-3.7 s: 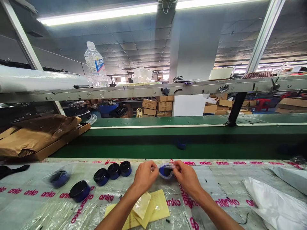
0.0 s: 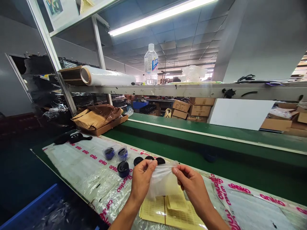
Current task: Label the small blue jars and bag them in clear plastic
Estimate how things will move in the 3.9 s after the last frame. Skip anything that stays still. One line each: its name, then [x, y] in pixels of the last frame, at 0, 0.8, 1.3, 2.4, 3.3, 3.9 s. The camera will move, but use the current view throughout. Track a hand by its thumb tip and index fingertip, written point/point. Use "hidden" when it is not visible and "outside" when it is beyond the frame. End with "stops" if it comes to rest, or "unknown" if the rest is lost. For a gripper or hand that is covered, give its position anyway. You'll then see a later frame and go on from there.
clear plastic bag: [163, 181] [166, 201] [164, 201] [165, 172] [168, 167] [169, 167]
small blue jar with black lid: [160, 162] [160, 162] [160, 162] [160, 162] [168, 171] [169, 171]
left hand: [157, 161]/[156, 169] [158, 181]/[163, 183] [160, 179]/[161, 171] [155, 166]/[158, 166] [159, 163]/[161, 160] [160, 169]/[165, 166]
right hand: [173, 167]/[172, 171] [184, 179]/[177, 182] [162, 182]/[162, 189] [167, 159]/[166, 162] [173, 160]/[173, 163] [173, 163]/[173, 167]

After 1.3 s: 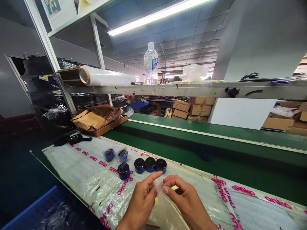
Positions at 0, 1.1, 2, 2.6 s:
clear plastic bag: [166, 206] [166, 174] [169, 169] [170, 169]
small blue jar with black lid: [161, 165] [161, 165] [170, 171] [171, 171]
left hand: [162, 182]/[162, 173] [156, 168]/[159, 168] [160, 165]/[162, 161] [161, 171]/[166, 167]
right hand: [164, 185]/[164, 193] [168, 161]/[167, 163] [174, 162]/[174, 165] [174, 164]/[175, 168]

